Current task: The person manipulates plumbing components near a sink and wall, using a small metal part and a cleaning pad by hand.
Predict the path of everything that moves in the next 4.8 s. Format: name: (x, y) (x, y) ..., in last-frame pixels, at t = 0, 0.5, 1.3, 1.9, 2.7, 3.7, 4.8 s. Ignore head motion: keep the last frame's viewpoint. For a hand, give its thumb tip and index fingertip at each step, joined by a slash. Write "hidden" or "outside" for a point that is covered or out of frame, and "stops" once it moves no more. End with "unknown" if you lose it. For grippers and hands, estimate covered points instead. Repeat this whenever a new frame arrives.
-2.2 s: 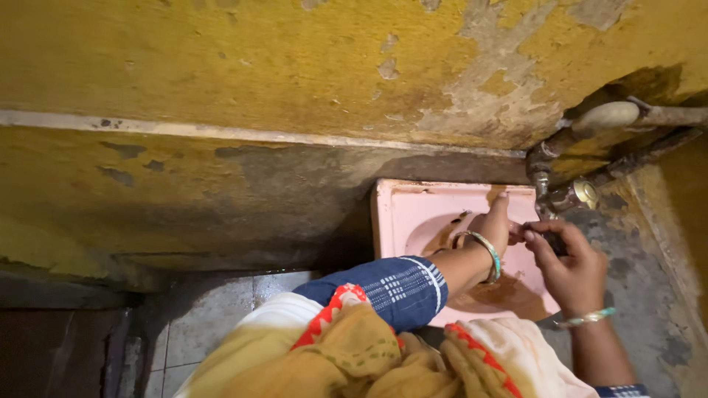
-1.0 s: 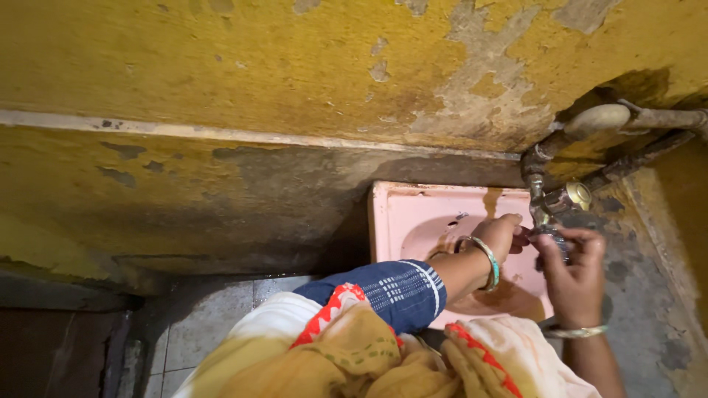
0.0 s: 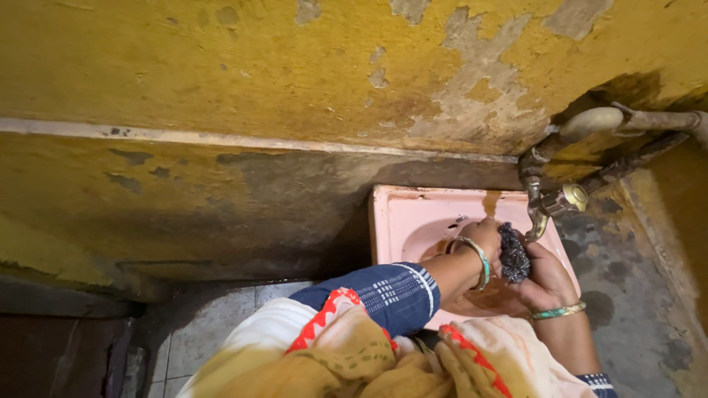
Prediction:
dark steel wool scrubber: (512, 253) (524, 264) (549, 250) (556, 241) (540, 240) (553, 251) (537, 251)
left hand: (490, 215)/(500, 239) (500, 223)/(508, 239) (518, 220)/(522, 224) (526, 225)/(526, 227) (515, 210)/(526, 231) (533, 227)/(534, 233) (530, 221)/(533, 225)
right hand: (522, 237)/(504, 233) (526, 245)/(506, 238) (548, 259)/(554, 230) (554, 253)/(568, 228) (532, 247)/(543, 237) (554, 246)/(558, 238) (548, 228)/(548, 227)

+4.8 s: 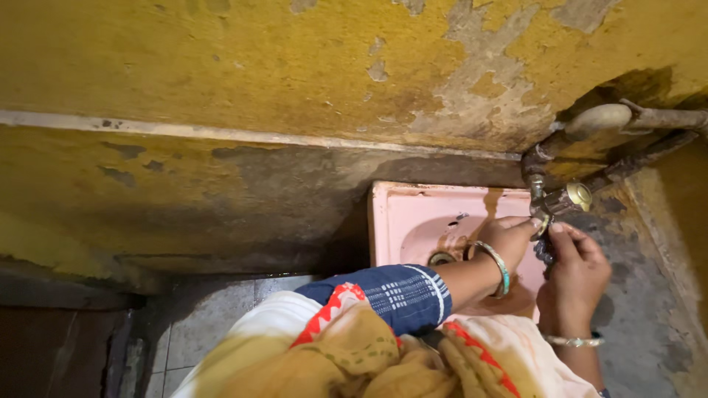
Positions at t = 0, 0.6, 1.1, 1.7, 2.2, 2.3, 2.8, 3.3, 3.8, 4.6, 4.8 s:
dark steel wool scrubber: (544, 250) (553, 252) (545, 265) (550, 255) (547, 261) (538, 272) (557, 254) (612, 205) (605, 209) (513, 271) hidden
left hand: (537, 219)/(541, 223) (544, 221)/(545, 227) (543, 221)/(545, 227) (543, 216)/(547, 222) (542, 220)/(545, 225) (541, 218)/(547, 225) (547, 218)/(551, 222) (571, 189)/(559, 219) (577, 189)/(565, 223) (522, 232)/(518, 238) (517, 232)/(511, 236)
right hand: (557, 227)/(557, 225) (563, 224)/(566, 221) (554, 240)/(556, 238) (558, 232)/(556, 232) (556, 237)/(555, 242) (545, 247)/(549, 248) (566, 230)/(566, 226) (622, 211)/(622, 202) (610, 190)/(611, 187) (514, 250)/(506, 246) (540, 243)/(526, 236)

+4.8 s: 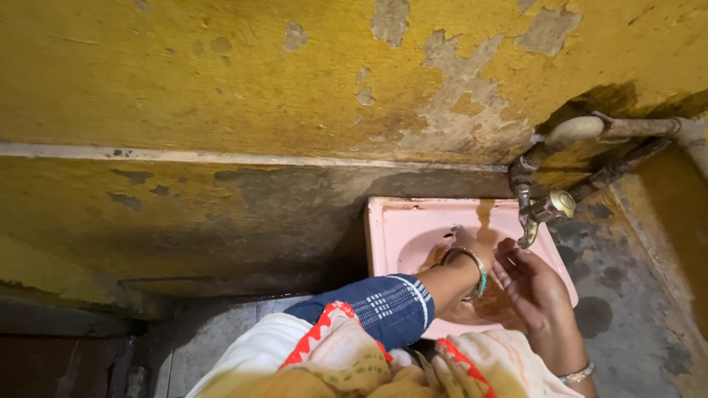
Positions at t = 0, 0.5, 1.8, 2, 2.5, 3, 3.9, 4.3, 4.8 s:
dark steel wool scrubber: hidden hidden hidden hidden hidden (496, 238) (504, 231) (503, 231) (537, 271)
left hand: (497, 242)/(493, 246) (492, 245)/(485, 242) (502, 243)/(498, 243) (504, 243)/(499, 243) (504, 242)/(495, 241) (496, 234)/(503, 237) (502, 239)/(499, 234) (511, 236)/(505, 229) (516, 225)/(506, 219)
right hand: (521, 252)/(507, 245) (528, 249)/(524, 243) (637, 176)/(614, 184) (645, 174)/(619, 182) (552, 251)/(548, 245) (535, 249)/(527, 241) (632, 166)/(609, 177) (527, 275)/(523, 265) (532, 271)/(543, 260)

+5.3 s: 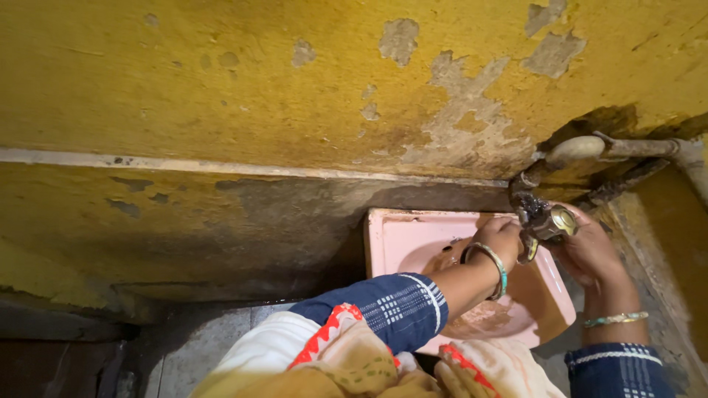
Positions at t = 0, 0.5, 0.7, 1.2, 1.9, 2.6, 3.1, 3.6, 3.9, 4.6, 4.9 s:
dark steel wool scrubber: (534, 208) (528, 209) (528, 210) (519, 210) (565, 254) (554, 267) (554, 274) hidden hidden hidden hidden
left hand: (516, 222)/(518, 225) (524, 217)/(530, 218) (527, 216)/(529, 227) (519, 217)/(522, 225) (560, 240)/(554, 202) (511, 237)/(505, 239) (507, 235)/(501, 223) (491, 237)/(474, 249) (500, 248)/(487, 253) (501, 256)/(490, 253) (508, 254)/(495, 254)
right hand: (548, 216)/(539, 207) (546, 211)/(538, 203) (538, 206)/(537, 206) (522, 205)/(531, 209) (552, 229)/(544, 229) (544, 205)/(554, 202) (536, 219)/(555, 206) (504, 249)/(488, 245) (558, 233)/(546, 233) (531, 214)/(549, 208) (545, 232)/(563, 210)

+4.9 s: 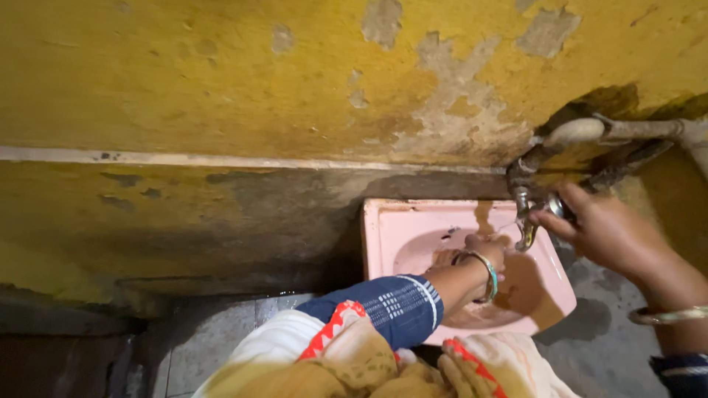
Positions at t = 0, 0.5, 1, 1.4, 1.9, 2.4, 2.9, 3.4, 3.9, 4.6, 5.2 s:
dark steel wool scrubber: hidden hidden hidden hidden (509, 249) (564, 230) (533, 203) (536, 201) (520, 196) (521, 198) (517, 193)
round metal tap knob: (559, 206) (550, 209) (542, 211) (547, 204) (552, 210) stops
left hand: (502, 241)/(490, 242) (503, 242)/(493, 238) (507, 235)/(500, 234) (500, 233)/(491, 231) (498, 234)/(497, 236) (530, 212)/(503, 197) (539, 231)/(515, 212) (537, 234)/(519, 213) (534, 234)/(528, 204) (534, 233)/(523, 211) (535, 237)/(515, 213)
right hand: (536, 219)/(555, 196) (532, 188)/(550, 204) (519, 213)/(542, 208) (535, 195)/(555, 199) (500, 261)/(499, 243) (571, 231)/(564, 206) (545, 206)/(536, 206) (568, 205)/(555, 193) (536, 207)/(531, 191) (529, 214)/(528, 197) (528, 199)/(529, 190)

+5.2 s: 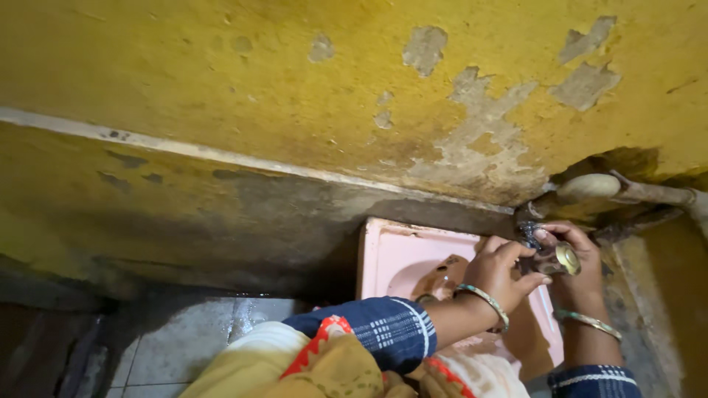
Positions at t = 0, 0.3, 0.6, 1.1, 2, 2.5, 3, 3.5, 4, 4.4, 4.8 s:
dark steel wool scrubber: (531, 233) (527, 234) (530, 240) (528, 233) (528, 232) (570, 241) (535, 242) (525, 241) (531, 244) (528, 235) hidden
left hand: (547, 283)/(528, 255) (546, 283)/(523, 258) (547, 281)/(523, 259) (546, 282)/(521, 260) (545, 286)/(521, 263) (546, 284)/(519, 260) (546, 283)/(520, 259) (545, 284)/(521, 260) (547, 287)/(524, 263) (558, 287)/(536, 250) (553, 284)/(543, 255)
right hand: (542, 241)/(544, 233) (542, 243)/(544, 234) (545, 243)/(547, 237) (543, 240)/(544, 234) (540, 237)/(542, 229) (576, 246)/(576, 234) (547, 255)/(545, 235) (538, 259)/(535, 242) (539, 250)/(540, 240) (545, 254)/(543, 238) (542, 247)/(542, 233)

